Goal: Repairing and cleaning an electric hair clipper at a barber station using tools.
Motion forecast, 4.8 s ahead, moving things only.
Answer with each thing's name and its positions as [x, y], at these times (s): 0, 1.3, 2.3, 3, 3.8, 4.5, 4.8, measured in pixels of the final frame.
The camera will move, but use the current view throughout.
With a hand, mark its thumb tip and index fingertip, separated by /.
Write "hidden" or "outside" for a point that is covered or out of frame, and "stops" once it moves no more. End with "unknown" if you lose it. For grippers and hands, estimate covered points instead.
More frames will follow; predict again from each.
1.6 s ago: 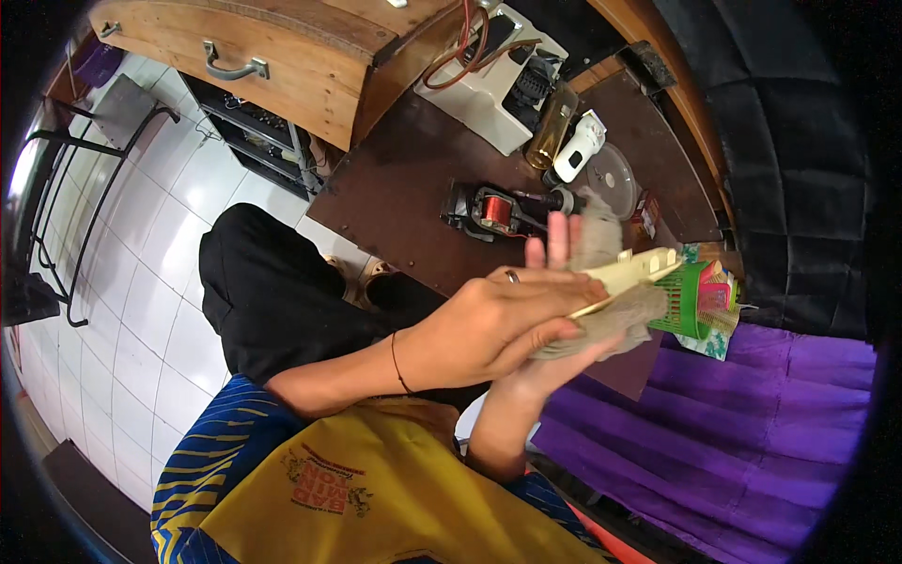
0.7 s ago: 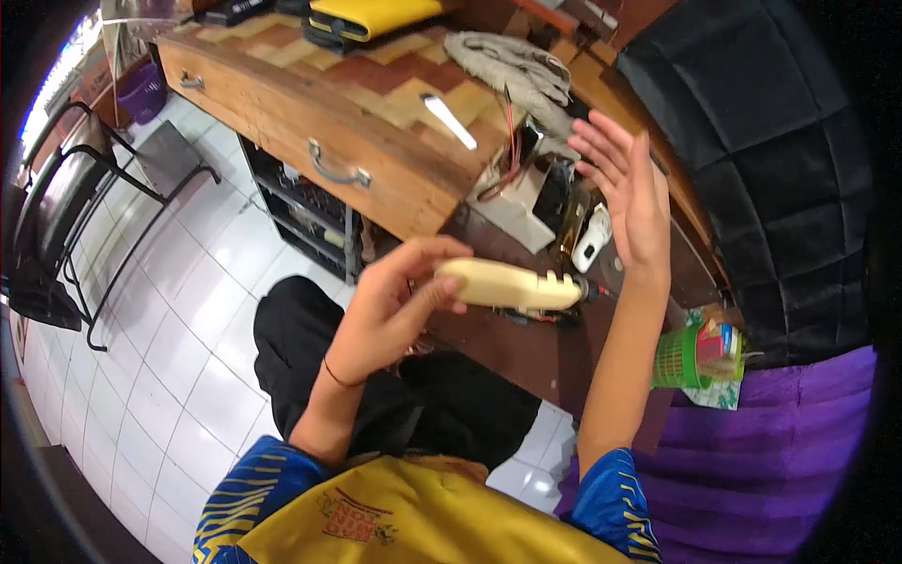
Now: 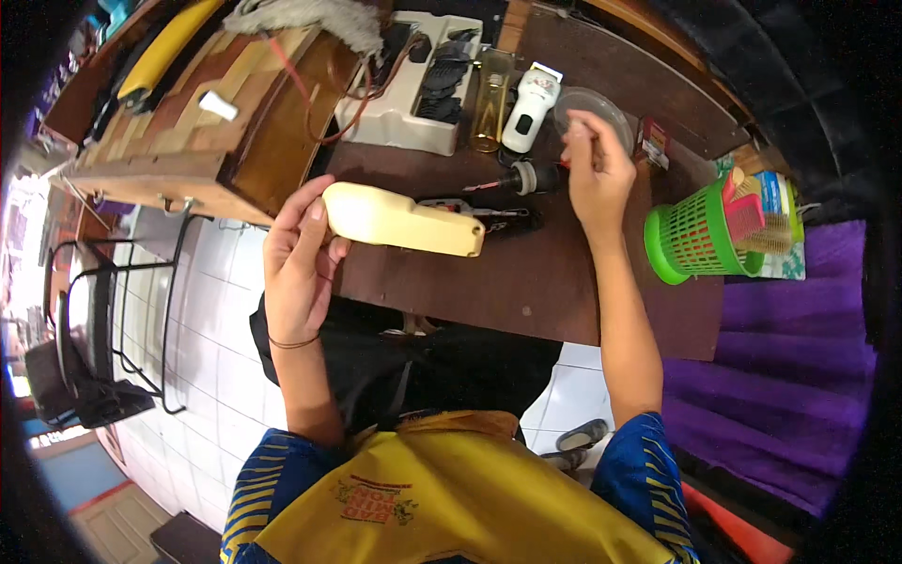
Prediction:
cream plastic clipper cover: [400, 220] [164, 146] [168, 138] stops
reddish-brown clipper power cord: [338, 106] [485, 71] [567, 257] [614, 222] stops
left hand: [319, 204]/[333, 177] [164, 210]/[153, 188] [374, 255]/[357, 214] [448, 255]/[446, 225] [449, 255]/[448, 226] [448, 254]/[452, 234] [446, 254]/[451, 233]
right hand: [571, 126]/[570, 115] outside [511, 200]/[508, 200] [518, 213]/[520, 208] [516, 215]/[518, 209] [513, 218]/[516, 213] [507, 227]/[509, 210]

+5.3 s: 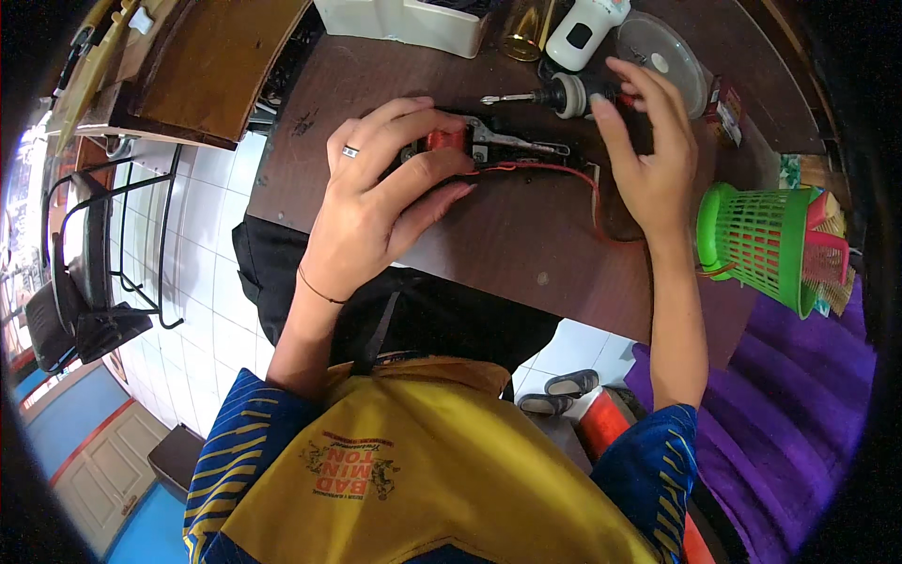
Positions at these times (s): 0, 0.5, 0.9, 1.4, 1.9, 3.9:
stubby black and grey screwdriver: [569, 96] [588, 98] [609, 145] [577, 181] [577, 183] [548, 232]
right hand: [597, 105]/[612, 67] [587, 120]/[608, 73] [584, 167]/[606, 107] [549, 216]/[568, 151] [550, 217]/[569, 152] [520, 254]/[547, 184]

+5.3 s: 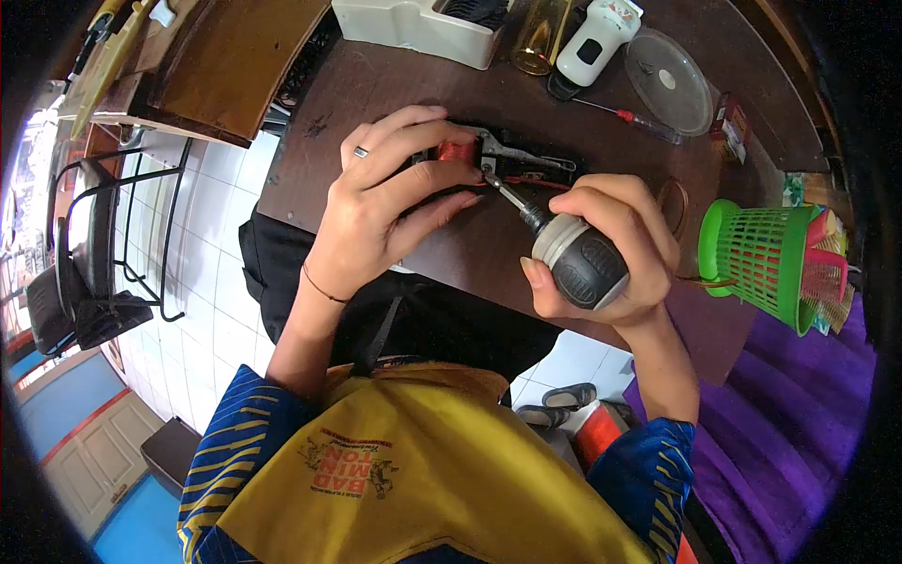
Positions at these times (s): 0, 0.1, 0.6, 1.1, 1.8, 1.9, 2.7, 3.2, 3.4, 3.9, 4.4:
reddish-brown clipper power cord: [679, 202] [679, 202] [679, 202] [679, 202] [679, 202] [679, 202] [679, 202] [591, 151] [593, 170] [581, 173] [585, 171]
stubby black and grey screwdriver: [562, 244] [564, 243] [587, 228] [598, 241] [625, 131] [616, 133] [596, 111] stops
right hand: [528, 255]/[559, 196] [529, 255]/[562, 196] [554, 242]/[585, 189] [565, 262]/[592, 193] [615, 132]/[634, 102] [611, 128]/[618, 107] [579, 215]/[629, 199] [598, 174]/[598, 152] [599, 176]/[596, 174] [586, 181]/[600, 194] [595, 174]/[594, 170]

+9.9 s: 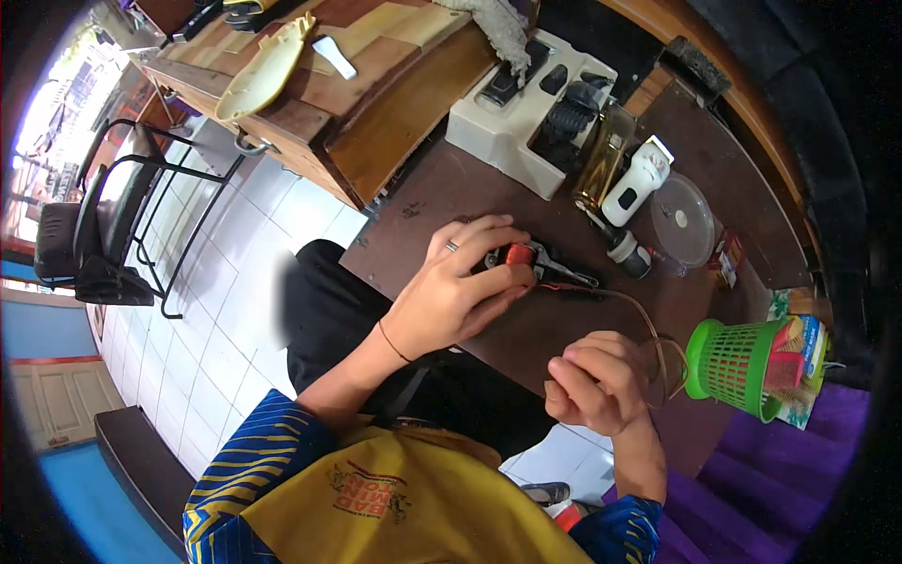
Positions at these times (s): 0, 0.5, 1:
left hand: [516, 294]/[524, 277] [503, 285]/[517, 270] [284, 140]/[245, 81]
right hand: [551, 370]/[550, 358] [807, 419]/[800, 304] [737, 251]/[703, 235]

